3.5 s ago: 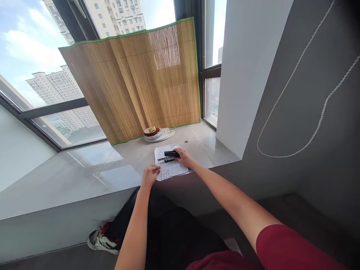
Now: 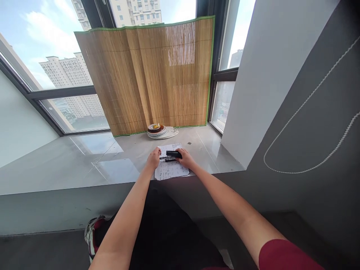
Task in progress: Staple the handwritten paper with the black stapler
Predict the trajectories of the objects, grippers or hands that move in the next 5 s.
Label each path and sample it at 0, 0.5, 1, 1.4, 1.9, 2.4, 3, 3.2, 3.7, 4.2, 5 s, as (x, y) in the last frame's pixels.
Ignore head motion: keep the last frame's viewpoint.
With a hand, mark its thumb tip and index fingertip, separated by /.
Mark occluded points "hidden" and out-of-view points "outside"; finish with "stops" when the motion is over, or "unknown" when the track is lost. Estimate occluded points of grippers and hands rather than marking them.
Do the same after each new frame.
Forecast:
black stapler: (174, 155) (173, 156) (173, 156) (174, 156) (174, 155) (174, 155) (191, 151) (194, 152) (191, 149) stops
handwritten paper: (172, 164) (172, 164) (172, 164) (172, 164) (172, 164) (172, 164) (174, 170) (177, 169) (178, 172) stops
left hand: (159, 153)/(162, 154) (159, 154)/(162, 155) (161, 158)/(164, 158) (160, 159)/(161, 157) (167, 161)/(163, 151) (166, 161)/(167, 153) (168, 163)/(170, 160) (175, 164)/(177, 157) (179, 165)/(181, 159) (184, 163)/(186, 156) (184, 164)/(187, 157)
right hand: (176, 159)/(174, 153) (177, 159)/(174, 153) (177, 159)/(174, 153) (177, 159)/(174, 153) (177, 159)/(174, 152) (176, 158)/(174, 152) (193, 153)/(192, 148) (197, 154)/(195, 149) (194, 150)/(190, 146) (191, 150)/(184, 144) (193, 151)/(184, 146)

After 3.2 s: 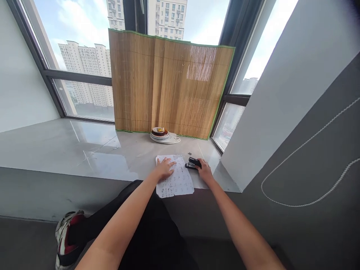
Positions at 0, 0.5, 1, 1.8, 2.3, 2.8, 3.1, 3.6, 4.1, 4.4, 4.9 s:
black stapler: (193, 164) (191, 159) (188, 159) (189, 160) (188, 160) (188, 161) (187, 161) (190, 157) (190, 157) (174, 162) (191, 162)
handwritten paper: (174, 176) (175, 180) (177, 181) (176, 182) (176, 183) (176, 182) (176, 183) (176, 181) (176, 182) (173, 183) (190, 181)
left hand: (173, 170)/(176, 165) (177, 173)/(180, 167) (182, 172)/(185, 165) (182, 173)/(186, 166) (182, 173)/(187, 167) (182, 173)/(187, 167) (182, 173)/(187, 166) (181, 172)/(185, 166) (178, 169)/(180, 161) (158, 158)/(162, 155) (158, 159)/(161, 154)
right hand: (196, 165)/(195, 160) (194, 162)/(191, 156) (192, 161)/(186, 153) (193, 162)/(186, 155) (192, 161)/(185, 156) (192, 162)/(184, 156) (191, 164)/(183, 157) (194, 161)/(191, 154) (189, 160)/(191, 158) (176, 167)/(177, 163) (192, 163)/(194, 163)

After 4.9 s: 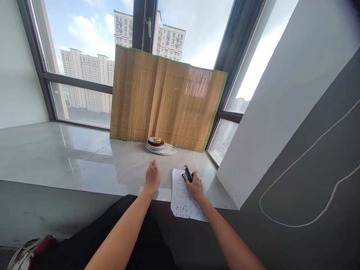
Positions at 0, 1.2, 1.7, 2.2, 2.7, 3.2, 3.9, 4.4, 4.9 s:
black stapler: (187, 175) (178, 176) (171, 176) (164, 177) (188, 182) (187, 181) (178, 179) stops
handwritten paper: (187, 197) (178, 193) (171, 193) (164, 193) (186, 203) (179, 197) stops
left hand: (153, 171)/(157, 166) (156, 169)/(160, 165) (155, 167)/(158, 165) (156, 171)/(161, 171) (156, 182)/(160, 184) (171, 179)/(173, 173) (165, 180)/(167, 177) (169, 184)/(168, 179) unknown
right hand: (188, 177)/(191, 177) (175, 169)/(172, 167) unknown

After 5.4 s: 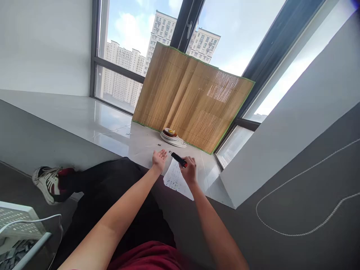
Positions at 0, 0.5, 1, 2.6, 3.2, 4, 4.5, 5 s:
left hand: (154, 151)/(163, 149) (155, 151)/(158, 152) (162, 149)/(163, 149) unknown
right hand: (181, 164)/(180, 161) (182, 165)/(184, 163) (178, 164)/(182, 163) (195, 168)/(192, 168) (196, 173)/(194, 173) (177, 166)/(178, 161) stops

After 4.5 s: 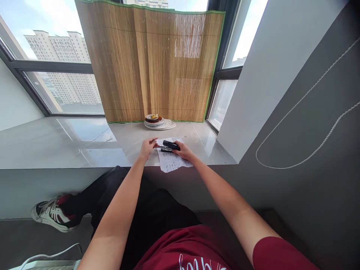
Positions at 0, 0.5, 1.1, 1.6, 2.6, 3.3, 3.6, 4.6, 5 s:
black stapler: (170, 146) (171, 147) (171, 146) (170, 146) (170, 146) (183, 147) (200, 147) (193, 142) (188, 140)
left hand: (157, 140)/(158, 139) (158, 141)/(159, 144) (159, 145)/(160, 144) (161, 147)/(163, 145) (166, 153)/(163, 139) (164, 153)/(166, 150) (162, 153)/(166, 150) (162, 158)/(166, 156) (174, 152)/(175, 149)
right hand: (173, 151)/(172, 146) (173, 151)/(172, 145) (173, 151)/(171, 146) (173, 151)/(172, 146) (173, 151)/(172, 145) (185, 152)/(185, 148) (202, 150)/(201, 144) (191, 145)/(191, 141) (188, 144)/(186, 142)

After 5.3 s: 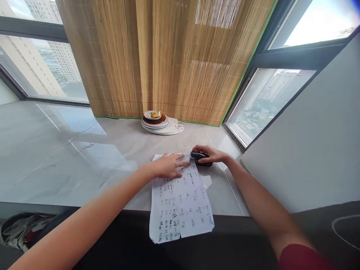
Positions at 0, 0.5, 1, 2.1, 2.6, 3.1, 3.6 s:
black stapler: (201, 157) (195, 157) (192, 156) (190, 158) (199, 152) (163, 175) (198, 177)
handwritten paper: (179, 197) (169, 190) (168, 187) (167, 190) stops
left hand: (183, 176)/(191, 165) (173, 179)/(185, 166) (174, 178)/(186, 165) (175, 178)/(187, 165) (174, 175)/(184, 167) (153, 142)/(157, 145) (144, 136)/(149, 139)
right hand: (199, 162)/(193, 155) (192, 160)/(188, 155) (190, 158)/(184, 155) (188, 158)/(182, 159) (198, 155)/(204, 155) (167, 180)/(172, 177) (201, 156)/(200, 155)

